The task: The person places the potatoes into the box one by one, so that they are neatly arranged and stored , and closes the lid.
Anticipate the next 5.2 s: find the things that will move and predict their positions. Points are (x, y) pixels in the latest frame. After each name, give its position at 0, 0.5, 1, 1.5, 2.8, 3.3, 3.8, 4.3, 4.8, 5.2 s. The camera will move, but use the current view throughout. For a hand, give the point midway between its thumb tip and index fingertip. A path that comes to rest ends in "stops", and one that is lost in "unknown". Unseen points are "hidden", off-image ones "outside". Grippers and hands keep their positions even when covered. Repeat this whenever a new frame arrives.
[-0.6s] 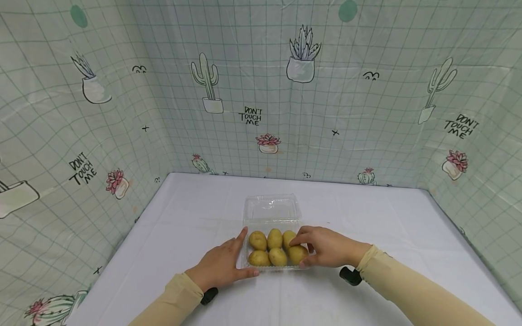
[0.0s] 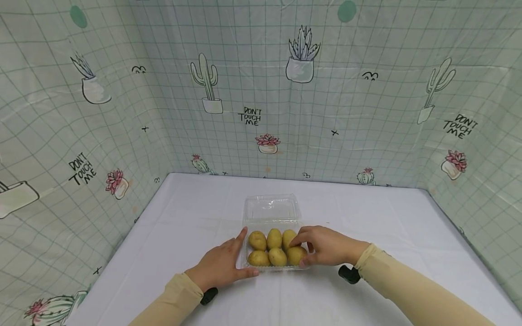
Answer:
left hand: (254, 248) (254, 247) (254, 247) (254, 247) (254, 247) (253, 237) (255, 223) (257, 220) (254, 214) (252, 210)
right hand: (296, 254) (297, 255) (297, 254) (294, 255) (295, 240) (295, 224) (295, 218) (294, 218) (296, 213) (298, 211)

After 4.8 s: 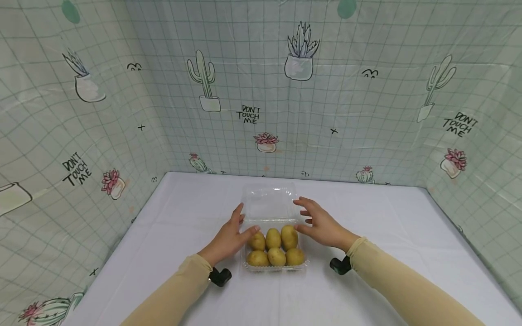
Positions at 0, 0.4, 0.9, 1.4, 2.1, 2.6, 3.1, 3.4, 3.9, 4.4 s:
clear plastic clamshell box: (273, 230) (273, 227) (274, 228) (274, 230) (275, 232) (275, 234) (275, 237) (275, 239) (275, 243) (275, 245)
left hand: (252, 213) (251, 210) (251, 208) (250, 200) (250, 194) (248, 197) (249, 205) (249, 210) (250, 220) (251, 231)
right hand: (295, 212) (297, 210) (301, 206) (304, 200) (303, 198) (304, 199) (305, 204) (305, 207) (304, 217) (306, 229)

